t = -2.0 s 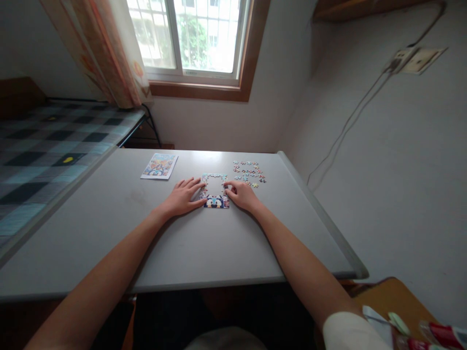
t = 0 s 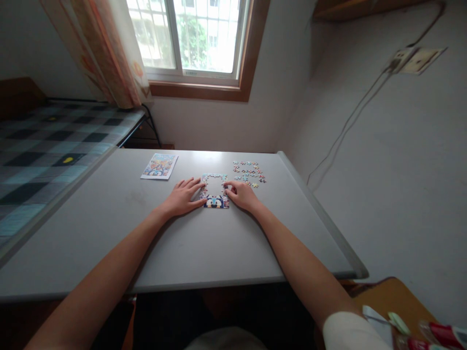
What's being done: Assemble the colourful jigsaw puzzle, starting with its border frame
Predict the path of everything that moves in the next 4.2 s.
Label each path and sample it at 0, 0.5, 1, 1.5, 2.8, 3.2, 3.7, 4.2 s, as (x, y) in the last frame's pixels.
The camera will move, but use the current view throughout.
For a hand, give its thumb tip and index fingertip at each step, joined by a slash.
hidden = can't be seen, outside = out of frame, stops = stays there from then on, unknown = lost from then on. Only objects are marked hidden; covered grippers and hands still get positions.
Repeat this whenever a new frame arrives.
right hand: (227, 191)/(223, 187) (227, 191)/(224, 187) (227, 192)/(224, 187) (227, 192)/(223, 187) (247, 170)/(245, 168) (252, 173)/(253, 172) stops

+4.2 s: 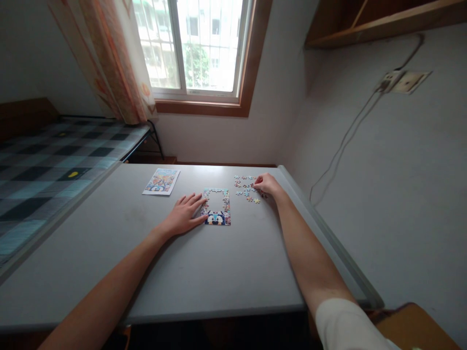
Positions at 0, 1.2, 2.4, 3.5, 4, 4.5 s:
small colourful jigsaw piece: (253, 185) (227, 204) (210, 208) stops
right hand: (255, 188)/(255, 186) (230, 206)/(227, 204) (212, 207)/(209, 209) (210, 209)/(206, 212) (219, 202)/(214, 203) (220, 203)/(217, 202)

